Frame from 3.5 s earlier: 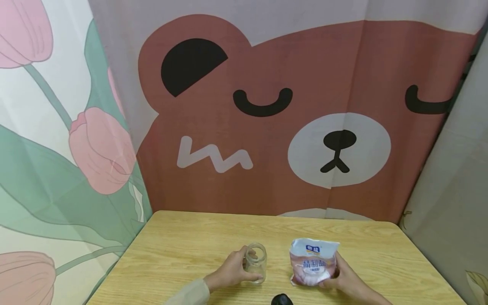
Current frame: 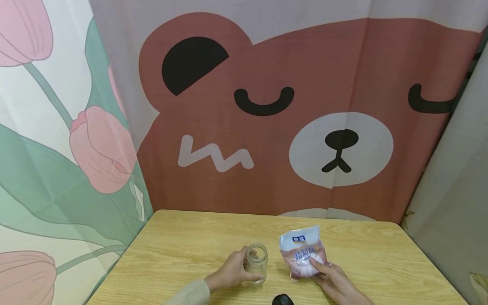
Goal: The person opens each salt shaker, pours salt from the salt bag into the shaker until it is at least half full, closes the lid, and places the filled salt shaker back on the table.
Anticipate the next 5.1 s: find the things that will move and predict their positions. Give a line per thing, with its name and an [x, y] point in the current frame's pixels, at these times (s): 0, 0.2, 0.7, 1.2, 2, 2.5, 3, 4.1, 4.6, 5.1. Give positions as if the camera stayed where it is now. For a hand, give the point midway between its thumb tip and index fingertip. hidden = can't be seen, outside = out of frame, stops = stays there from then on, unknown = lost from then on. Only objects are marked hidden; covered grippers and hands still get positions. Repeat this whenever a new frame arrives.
pink and white salt bag: [303, 252] [302, 253] [305, 251] [307, 250] [306, 244] [303, 237] [305, 235] [298, 236] stops
clear glass salt shaker jar: [256, 263] [256, 262] [256, 263] [257, 262] [256, 263] [257, 263] [263, 264] [265, 263] [270, 264] [270, 264]
left hand: [262, 267] [262, 266] [262, 266] [263, 266] [263, 267] [263, 267] [270, 268] [272, 268] [276, 269] [276, 269]
right hand: [314, 259] [314, 257] [315, 247] [322, 238] [323, 235] [323, 232] [325, 231] [321, 230] [322, 228] [320, 225]

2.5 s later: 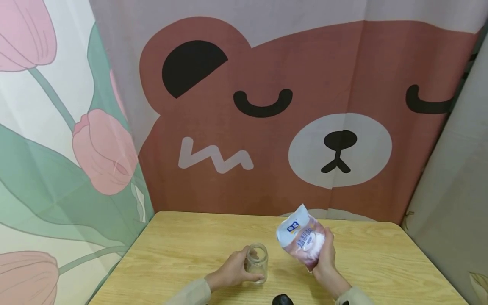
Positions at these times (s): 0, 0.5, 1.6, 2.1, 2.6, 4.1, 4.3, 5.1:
pink and white salt bag: [303, 237] [304, 235] [297, 236] [296, 236] [295, 235] [291, 233] stops
clear glass salt shaker jar: [257, 263] [263, 264] [265, 264] [270, 264] stops
left hand: [263, 267] [269, 268] [272, 269] [276, 270] stops
right hand: [322, 232] [324, 231] [320, 230] [321, 228] [319, 225] [315, 223] stops

